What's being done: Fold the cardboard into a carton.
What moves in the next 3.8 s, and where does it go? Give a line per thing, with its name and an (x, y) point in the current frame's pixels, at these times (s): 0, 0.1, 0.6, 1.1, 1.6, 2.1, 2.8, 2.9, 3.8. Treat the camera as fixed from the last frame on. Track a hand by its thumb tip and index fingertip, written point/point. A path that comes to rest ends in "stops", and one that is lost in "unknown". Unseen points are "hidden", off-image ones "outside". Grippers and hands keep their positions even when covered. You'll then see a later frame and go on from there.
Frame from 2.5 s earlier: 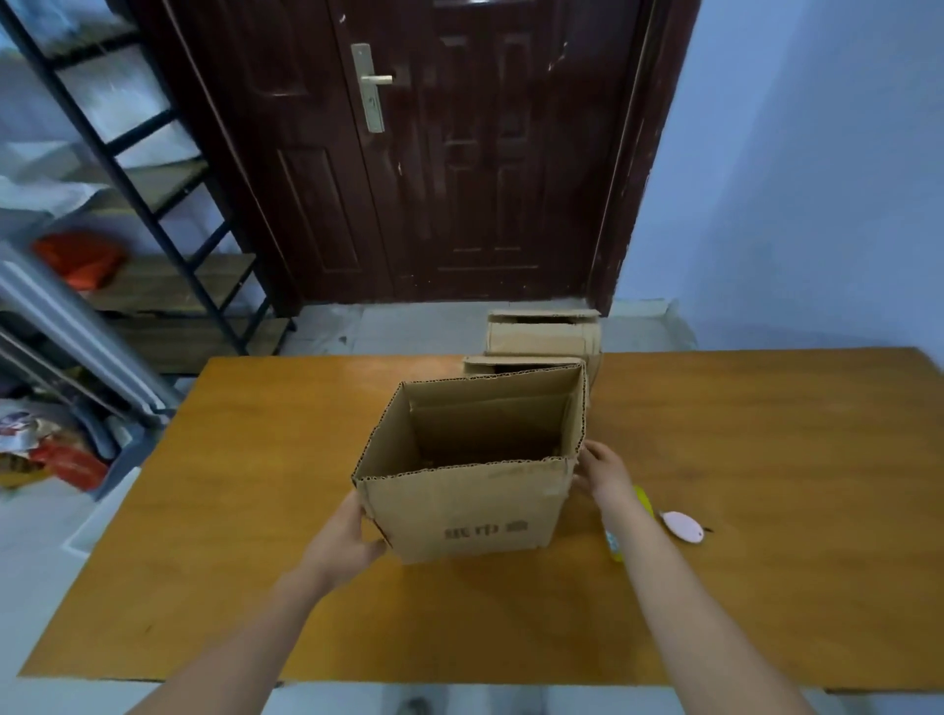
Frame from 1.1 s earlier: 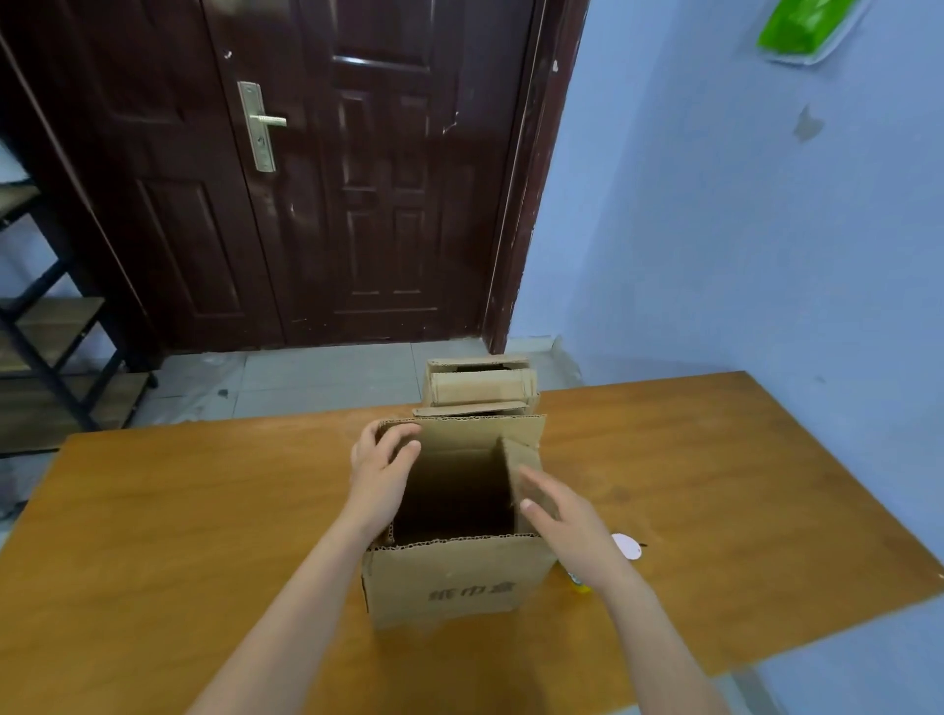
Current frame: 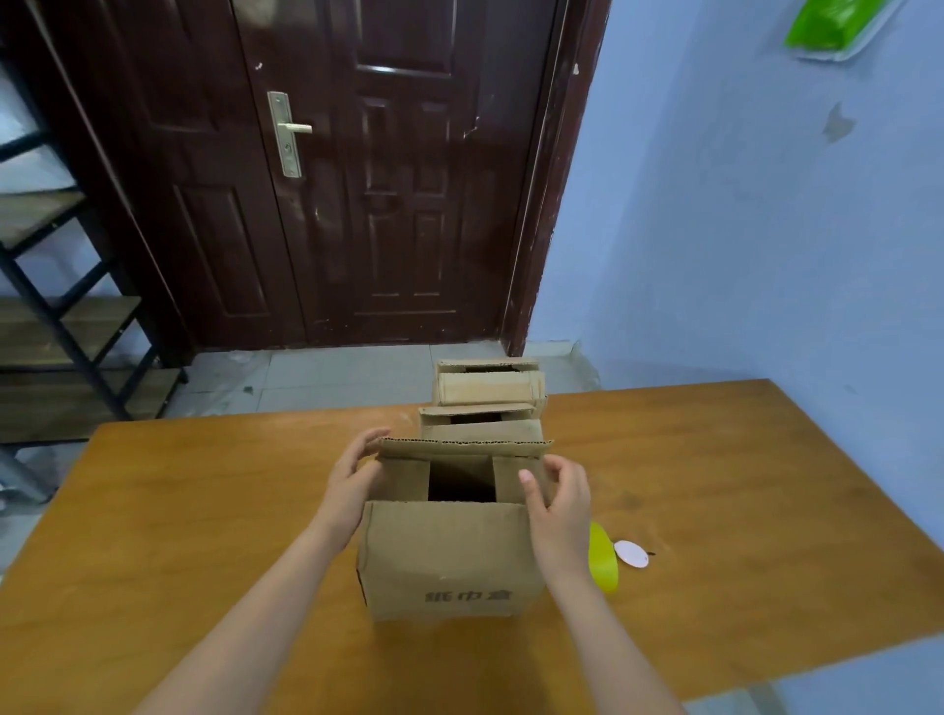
brown cardboard carton with yellow sticker: (453, 528) (451, 529) (456, 532) (417, 567) (269, 534) (256, 508) (361, 579) (369, 577) (395, 559)
left hand: (381, 458)/(396, 429) (379, 454)/(398, 432) (392, 486)/(397, 478) (328, 488)/(321, 497) (108, 515)/(144, 531) (88, 559)/(148, 553) (297, 662)/(274, 638) (307, 656)/(285, 627) (540, 634)/(531, 643)
right hand: (524, 471)/(535, 462) (527, 478)/(545, 461) (529, 474)/(530, 454) (499, 492)/(501, 509) (390, 457)/(371, 451) (364, 514)/(378, 470) (445, 633)/(448, 586) (452, 627)/(454, 584) (559, 531)/(585, 529)

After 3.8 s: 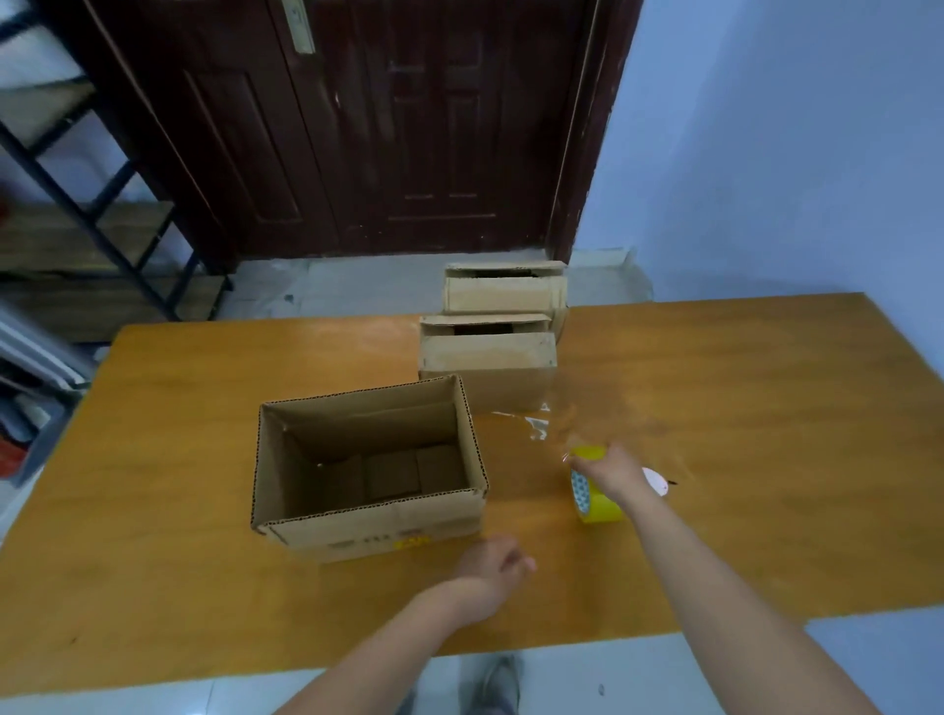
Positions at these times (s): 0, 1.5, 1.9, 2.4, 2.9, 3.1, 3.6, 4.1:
brown cardboard carton with yellow sticker: (372, 472) (372, 472) (372, 472) (372, 472) (372, 472) (372, 472) (363, 481) (353, 478)
yellow tape roll: (596, 486) (654, 443) (619, 481) (596, 539) (610, 552) (595, 539) stops
left hand: (528, 556)/(521, 563) (601, 368)/(596, 367) (566, 414)/(570, 425) (550, 501)/(550, 507) (573, 467)/(557, 449) (521, 376)/(514, 358) (297, 444)/(289, 432) (321, 440)/(332, 430)
right hand: (565, 454)/(597, 453) (632, 470)/(657, 394) (599, 512)/(621, 477) (589, 564)/(601, 540) (577, 541)/(595, 509) (542, 439)/(553, 427) (418, 456)/(420, 423) (409, 417)/(423, 383)

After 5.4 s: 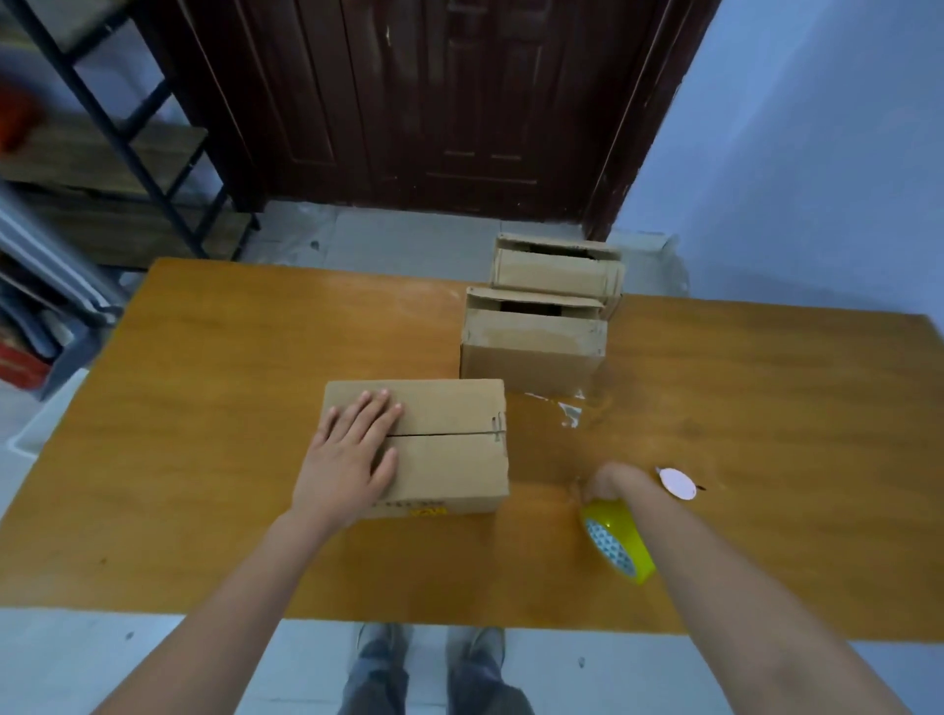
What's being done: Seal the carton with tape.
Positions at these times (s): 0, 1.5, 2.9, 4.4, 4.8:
brown cardboard carton with yellow sticker: (420, 445) (453, 453) stops
yellow tape roll: (618, 540) (579, 445) (623, 424) (592, 446) (581, 451)
left hand: (393, 446)/(395, 409) (517, 340)/(504, 361) (364, 366)/(369, 378) (347, 399)/(361, 410) (339, 401)/(346, 410)
right hand: (580, 495)/(591, 486) (529, 367)/(520, 329) (619, 357)/(656, 392) (554, 407)/(595, 429) (552, 408)/(573, 414)

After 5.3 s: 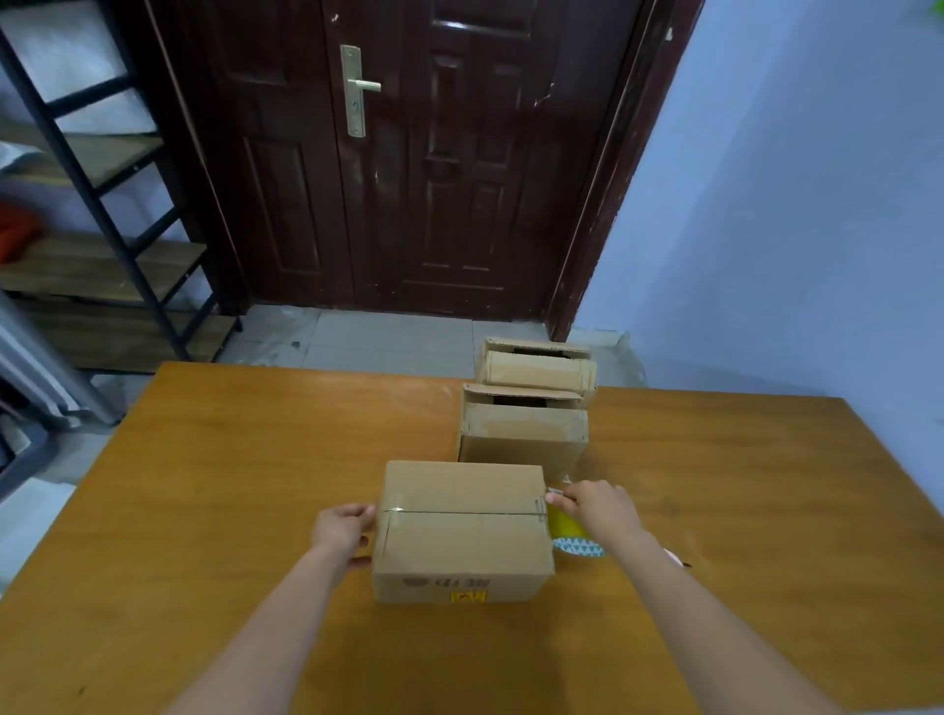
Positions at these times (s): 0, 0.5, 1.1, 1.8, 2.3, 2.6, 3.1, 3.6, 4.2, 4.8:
brown cardboard carton with yellow sticker: (463, 531) (458, 533) (425, 504) (439, 504) (431, 500) (426, 500) (423, 502) (419, 502) (427, 501) (406, 493)
yellow tape roll: (575, 531) (571, 553) (511, 601) (532, 622) (537, 626) (537, 626) (537, 626) (537, 626) (530, 632) (536, 639)
small pink oval cutter: (674, 559) (674, 559) (674, 559) (674, 559) (660, 557) (642, 546) (523, 567) (575, 567) (589, 563) (589, 563)
left hand: (374, 511)/(378, 510) (368, 514)/(357, 505) (490, 530)/(479, 504) (514, 552)/(473, 537) (523, 593)/(469, 519) (527, 594)/(466, 513) (507, 592)/(468, 512) (529, 599)/(465, 514) (518, 562)/(478, 495) (475, 592)/(462, 521)
right hand: (545, 491)/(573, 513) (548, 505)/(566, 536) (506, 583)/(499, 578) (531, 575)/(536, 628) (645, 574)/(667, 552) (631, 557)/(640, 548) (508, 583)/(504, 562) (581, 576)/(574, 546) (500, 590)/(500, 587) (514, 601)/(515, 599)

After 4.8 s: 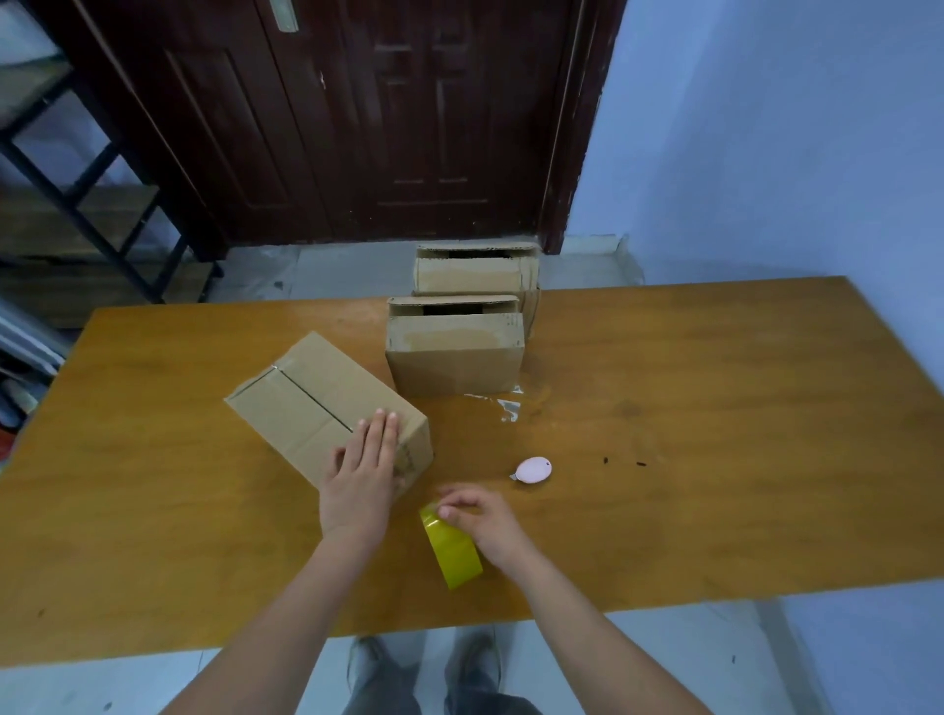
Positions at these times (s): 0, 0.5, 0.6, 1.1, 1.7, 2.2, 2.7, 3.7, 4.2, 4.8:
brown cardboard carton with yellow sticker: (330, 416) (303, 466) (293, 469) (313, 471) (313, 471) (313, 471) (313, 471) (273, 463) (250, 458) (246, 447)
yellow tape roll: (451, 545) (476, 506) (480, 491) (423, 398) (371, 526) (362, 565) (389, 569) (400, 565) (369, 534) (361, 536)
left hand: (399, 506)/(384, 439) (393, 443)/(376, 419) (416, 406)/(389, 393) (394, 324)/(385, 341) (366, 301)/(352, 315) (392, 365)/(384, 384) (394, 363)/(388, 381) unknown
right hand: (436, 511)/(433, 510) (469, 466)/(463, 465) (468, 440)/(463, 442) (410, 314)/(447, 295) (360, 436)/(388, 493) (355, 513)/(354, 545) (384, 500)/(396, 526) (387, 501)/(424, 510) (353, 492)/(366, 530) (356, 495)/(367, 527)

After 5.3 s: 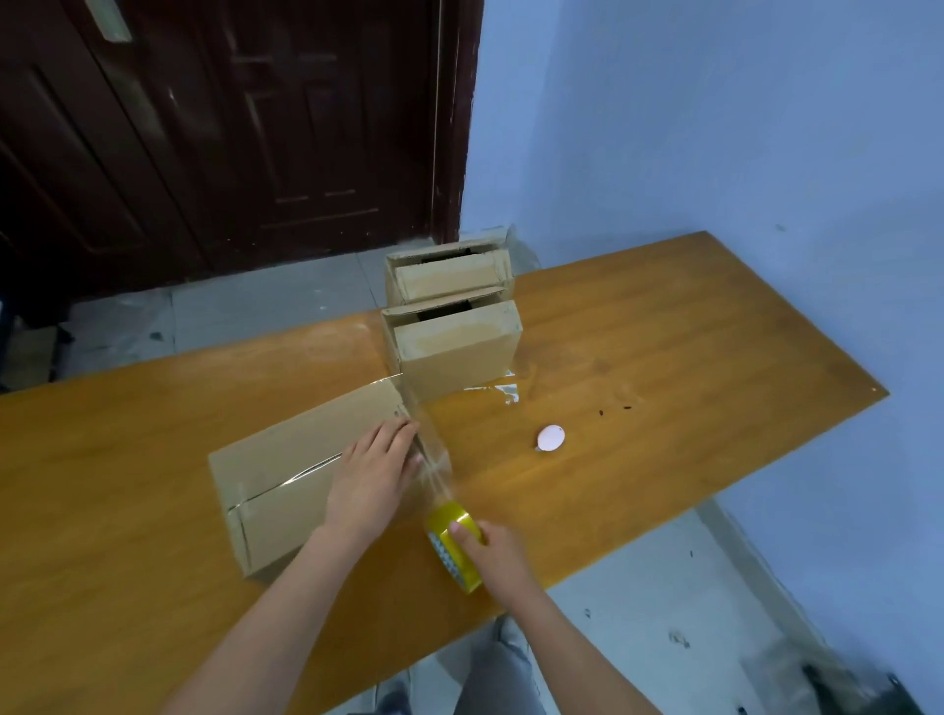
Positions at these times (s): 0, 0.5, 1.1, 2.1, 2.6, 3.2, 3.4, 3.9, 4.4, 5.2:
brown cardboard carton with yellow sticker: (317, 479) (328, 479) (334, 472) (333, 479) (333, 481) (329, 485) (321, 481) (291, 487) (269, 496) (266, 496)
small pink oval cutter: (550, 438) (550, 438) (547, 444) (483, 476) (532, 489) stops
left hand: (415, 453)/(410, 435) (462, 509)/(418, 458) (466, 512)/(413, 452) (470, 519)/(414, 455) (466, 513)/(415, 455) (443, 472)/(419, 456) (432, 471)/(414, 452) (407, 490)/(392, 467) (375, 539)/(368, 498) (362, 401)/(342, 400)
right hand: (445, 521)/(451, 551) (463, 516)/(441, 527) (554, 449)/(537, 432) (470, 478)/(480, 466) (457, 502)/(453, 483) (453, 521)/(452, 518) (452, 526)/(452, 523) (458, 530)/(456, 529) (459, 523)/(456, 525) (457, 522)/(458, 523)

